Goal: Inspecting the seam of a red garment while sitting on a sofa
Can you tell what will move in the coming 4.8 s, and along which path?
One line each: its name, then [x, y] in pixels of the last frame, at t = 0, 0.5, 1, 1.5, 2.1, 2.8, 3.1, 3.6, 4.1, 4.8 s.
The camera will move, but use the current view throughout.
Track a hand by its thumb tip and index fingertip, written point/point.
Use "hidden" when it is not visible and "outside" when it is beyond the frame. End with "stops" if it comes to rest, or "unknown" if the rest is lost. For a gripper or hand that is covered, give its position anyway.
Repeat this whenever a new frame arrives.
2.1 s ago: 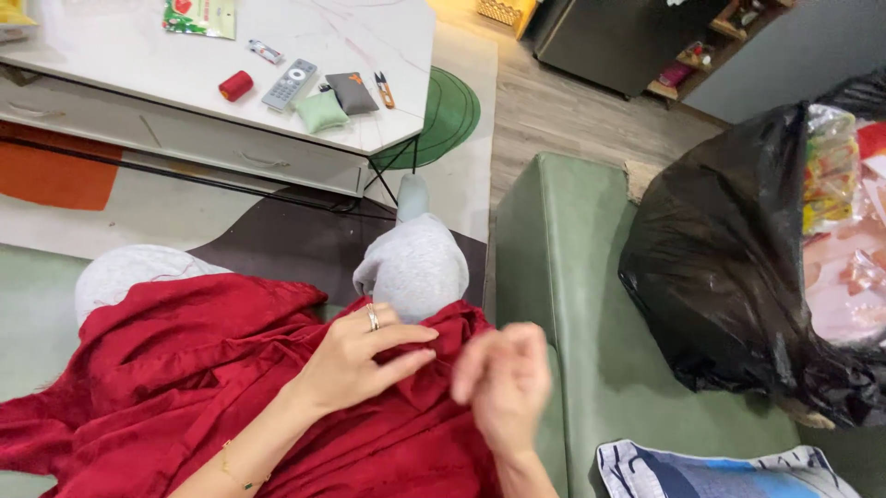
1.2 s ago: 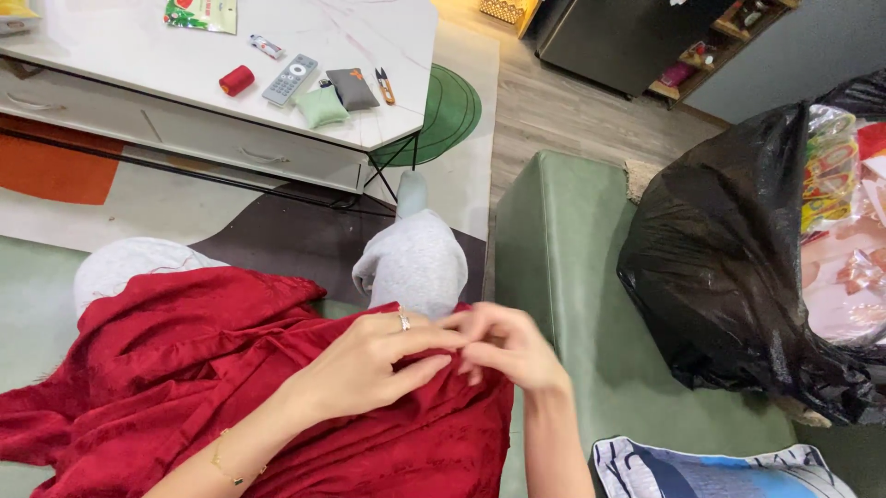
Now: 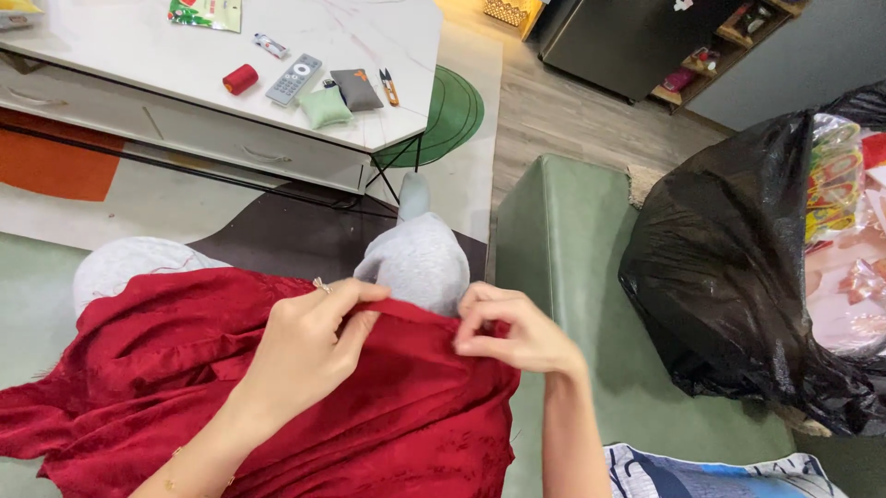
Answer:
left hand: [370, 308]/[384, 298] [374, 296]/[385, 293] [376, 299]/[377, 284] [363, 298]/[373, 290] [376, 285]/[385, 287] [393, 287]/[382, 290] [392, 286]/[383, 290] [406, 300]/[402, 301] [423, 320]/[436, 316] [403, 314]/[420, 304]
right hand: [452, 345]/[459, 343] [467, 297]/[468, 294] [444, 292]/[440, 287] [410, 306]/[437, 300] [457, 308]/[474, 333] [445, 293]/[434, 291] [430, 292]/[423, 290] [416, 291]/[410, 293] [447, 313]/[455, 320] [456, 315]/[471, 322]

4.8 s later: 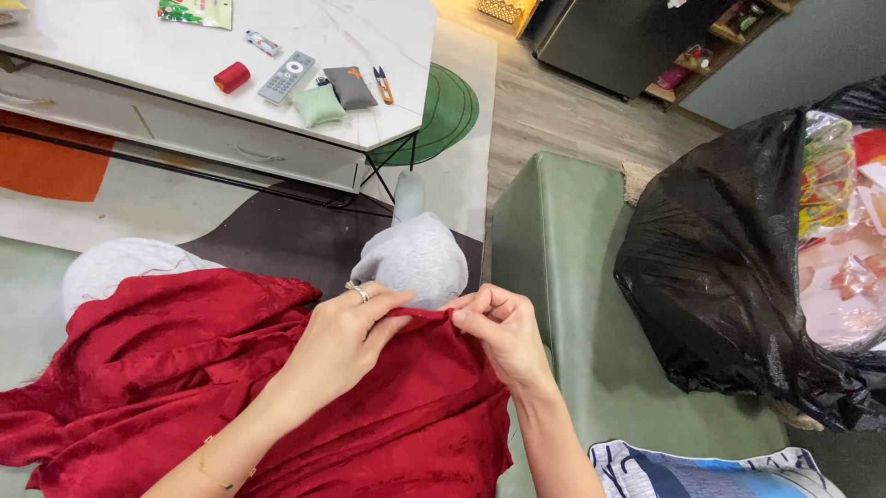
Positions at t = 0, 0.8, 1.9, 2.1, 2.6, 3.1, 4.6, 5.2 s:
left hand: [397, 314]/[414, 304] [389, 278]/[398, 272] [419, 267]/[412, 262] [432, 300]/[424, 303] [419, 316]/[418, 323] [429, 330]/[427, 332] [397, 270]/[404, 274] [432, 274]/[425, 258]
right hand: [450, 315]/[466, 322] [470, 286]/[486, 297] [466, 293]/[478, 299] [463, 295]/[470, 304] [468, 311]/[488, 324] [459, 317]/[475, 331] [480, 283]/[493, 295] [462, 294]/[478, 303]

